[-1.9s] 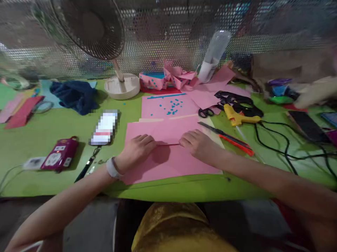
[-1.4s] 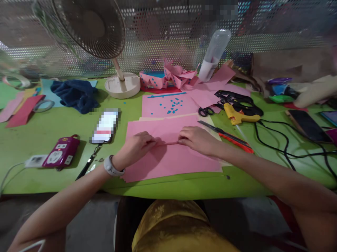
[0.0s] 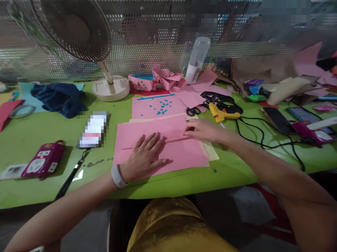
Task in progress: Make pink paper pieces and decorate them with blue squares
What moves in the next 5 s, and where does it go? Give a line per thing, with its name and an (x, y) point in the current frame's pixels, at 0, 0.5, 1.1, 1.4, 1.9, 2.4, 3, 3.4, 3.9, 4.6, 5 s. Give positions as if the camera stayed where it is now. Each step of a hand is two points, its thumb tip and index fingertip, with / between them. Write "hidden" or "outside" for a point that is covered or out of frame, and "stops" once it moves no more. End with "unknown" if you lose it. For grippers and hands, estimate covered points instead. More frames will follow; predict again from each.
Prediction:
folded pink paper triangle: (164, 134) (163, 136) (160, 137) (160, 137) (161, 136) (164, 136) (161, 136) (156, 139) (160, 139) (163, 137) (159, 139)
left hand: (167, 162)/(168, 139) (166, 162)/(164, 138) (167, 162)/(163, 139) (167, 162)/(162, 139) (167, 162)/(162, 139) (167, 161)/(164, 139) (168, 163)/(163, 140) (155, 170)/(142, 142) (133, 154)/(129, 142) (164, 146)/(149, 152) (162, 148)/(147, 153)
right hand: (183, 134)/(184, 135) (163, 164)/(163, 138) (163, 164)/(163, 140) (163, 164)/(162, 140) (162, 165)/(163, 139) (178, 159)/(182, 136) (162, 163)/(160, 137) (163, 163)/(163, 137) (177, 157)/(177, 132) (178, 157)/(178, 134) (162, 146)/(172, 148)

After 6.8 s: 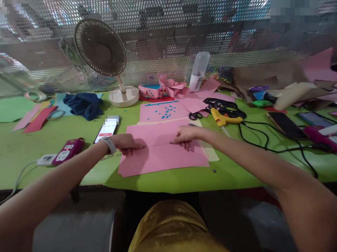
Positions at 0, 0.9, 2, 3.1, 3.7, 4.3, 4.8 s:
folded pink paper triangle: (162, 138) (164, 132) (158, 142) (165, 131) (172, 144) stops
left hand: (147, 148)/(130, 155) (158, 143)/(150, 156) (158, 131)/(156, 137) (163, 133)/(164, 141) (169, 140)/(166, 147) (171, 143)/(163, 152) (171, 143)/(163, 152)
right hand: (168, 146)/(179, 146) (169, 137)/(176, 137) (164, 151)/(155, 153) (164, 139)/(166, 133) (159, 128)/(170, 134) (162, 130)/(166, 136) (162, 129)/(165, 135)

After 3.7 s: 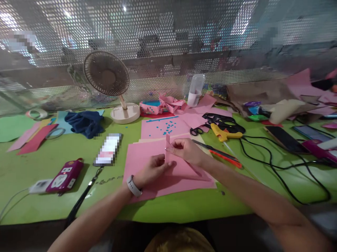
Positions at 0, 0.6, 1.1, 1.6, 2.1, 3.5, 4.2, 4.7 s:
folded pink paper triangle: (178, 165) (180, 168) (179, 167) (179, 168) (177, 166) (161, 139) stops
left hand: (175, 161)/(171, 167) (177, 164)/(168, 174) (176, 164)/(168, 173) (177, 164)/(167, 174) (176, 165)/(167, 175) (159, 146)/(159, 155) stops
right hand: (164, 149)/(175, 154) (167, 151)/(171, 156) (167, 150)/(170, 155) (167, 149)/(172, 156) (167, 148)/(174, 154) (171, 142)/(169, 139) (185, 129)/(185, 131) (167, 147)/(168, 149)

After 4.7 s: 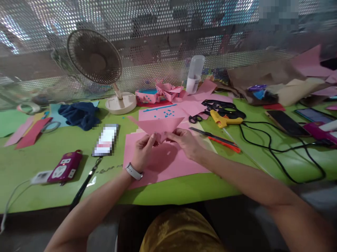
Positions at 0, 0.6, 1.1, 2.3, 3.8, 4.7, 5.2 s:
folded pink paper triangle: (159, 127) (156, 130) (156, 130) (160, 147) (162, 138) stops
left hand: (157, 135)/(159, 143) (164, 141)/(164, 145) (164, 141)/(165, 147) (161, 148)/(162, 147) (157, 136)/(158, 138) (155, 136)/(155, 136) (155, 136)/(155, 135)
right hand: (164, 135)/(166, 137) (166, 133)/(169, 140) (162, 140)/(167, 142) (169, 147)/(173, 152) (167, 140)/(177, 144) (192, 119)/(197, 116) (199, 120)/(202, 123)

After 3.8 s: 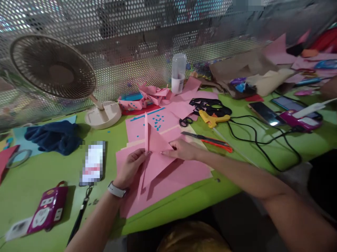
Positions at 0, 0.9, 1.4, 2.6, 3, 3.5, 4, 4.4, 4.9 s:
folded pink paper triangle: (156, 153) (155, 153) (155, 154) (151, 143) (137, 140) (134, 139) (135, 140) stops
small black scissors: (187, 121) (183, 122) (189, 119) (169, 134) (167, 149) (168, 164) stops
left hand: (151, 152)/(151, 152) (148, 154)/(148, 151) (148, 153)/(148, 150) (153, 157)/(156, 160) (137, 146)/(140, 153) (132, 146)/(131, 158) (135, 147)/(134, 159) stops
right hand: (162, 155)/(172, 156) (183, 123)/(187, 118) (190, 124)/(193, 127) (165, 143)/(174, 131) (164, 158)/(170, 152) (164, 172)/(172, 167) (164, 170)/(172, 167) stops

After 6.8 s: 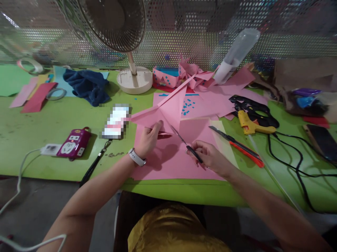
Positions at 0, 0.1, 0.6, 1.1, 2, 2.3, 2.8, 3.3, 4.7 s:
folded pink paper triangle: (167, 113) (167, 113) (166, 113) (168, 115) (173, 119) (172, 120) (173, 122) (173, 122) (178, 125)
left hand: (164, 120)/(159, 132) (165, 120)/(160, 132) (164, 120)/(160, 131) (166, 122)/(162, 133) (171, 125)/(166, 138) (170, 126)/(165, 139) (173, 128)/(167, 140) (174, 128)/(169, 141) (177, 132)/(172, 145)

